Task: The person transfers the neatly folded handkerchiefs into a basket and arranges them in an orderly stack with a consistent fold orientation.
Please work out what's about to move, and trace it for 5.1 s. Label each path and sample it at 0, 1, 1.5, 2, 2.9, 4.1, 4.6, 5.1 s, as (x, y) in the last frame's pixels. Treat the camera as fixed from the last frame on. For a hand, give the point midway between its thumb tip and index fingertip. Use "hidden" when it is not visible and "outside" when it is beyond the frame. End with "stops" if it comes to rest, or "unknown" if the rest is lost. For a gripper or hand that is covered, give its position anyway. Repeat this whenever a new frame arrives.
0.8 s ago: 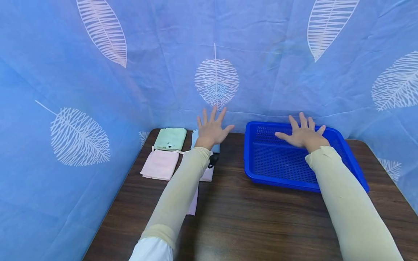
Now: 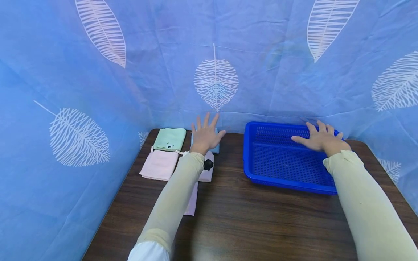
right hand: (306, 129) (325, 140) unknown

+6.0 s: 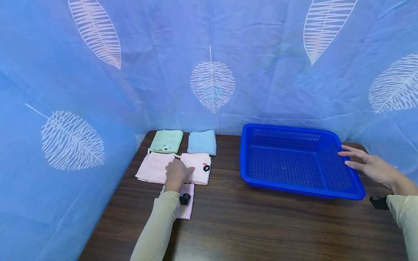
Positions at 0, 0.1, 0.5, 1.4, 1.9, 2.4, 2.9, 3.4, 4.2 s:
pale pink folded handkerchief with black emblem: (195, 168) (195, 168) (195, 168) (196, 167) (196, 168) (196, 167) (195, 166) (195, 163) (201, 153)
left hand: (191, 167) (192, 168) (192, 167) (193, 167) (192, 165) (192, 161) (190, 158) (190, 154) (198, 144)

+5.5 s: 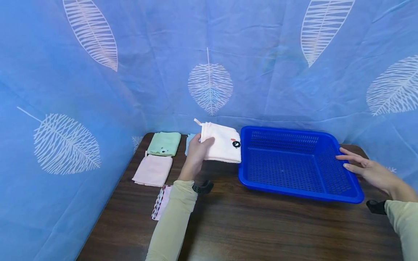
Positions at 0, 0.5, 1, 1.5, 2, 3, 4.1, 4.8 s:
pale pink folded handkerchief with black emblem: (221, 143) (231, 143) (239, 141) (247, 143) (253, 141) (271, 138) (281, 142) (285, 145)
left hand: (217, 136) (227, 134) (234, 134) (244, 131) (249, 131) (267, 128) (276, 133) (280, 136)

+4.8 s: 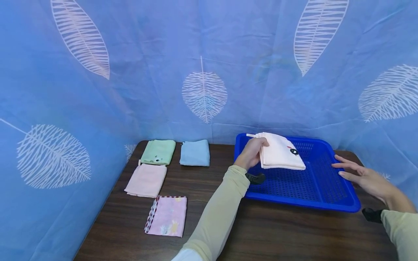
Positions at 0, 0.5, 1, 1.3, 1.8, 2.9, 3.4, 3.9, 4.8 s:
pale pink folded handkerchief with black emblem: (280, 152) (285, 154) (284, 158) (284, 161) (282, 165) (281, 171) stops
left hand: (275, 143) (280, 144) (281, 149) (284, 154) (280, 159) (273, 157) (270, 154) (273, 151) (280, 146)

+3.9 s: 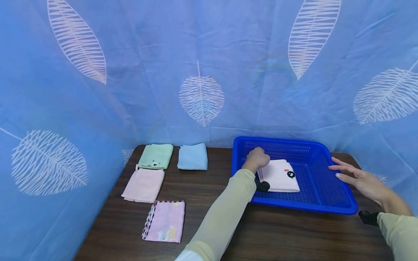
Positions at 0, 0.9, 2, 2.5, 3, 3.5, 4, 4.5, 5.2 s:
left hand: (271, 154) (277, 148) (276, 133) (276, 132) unknown

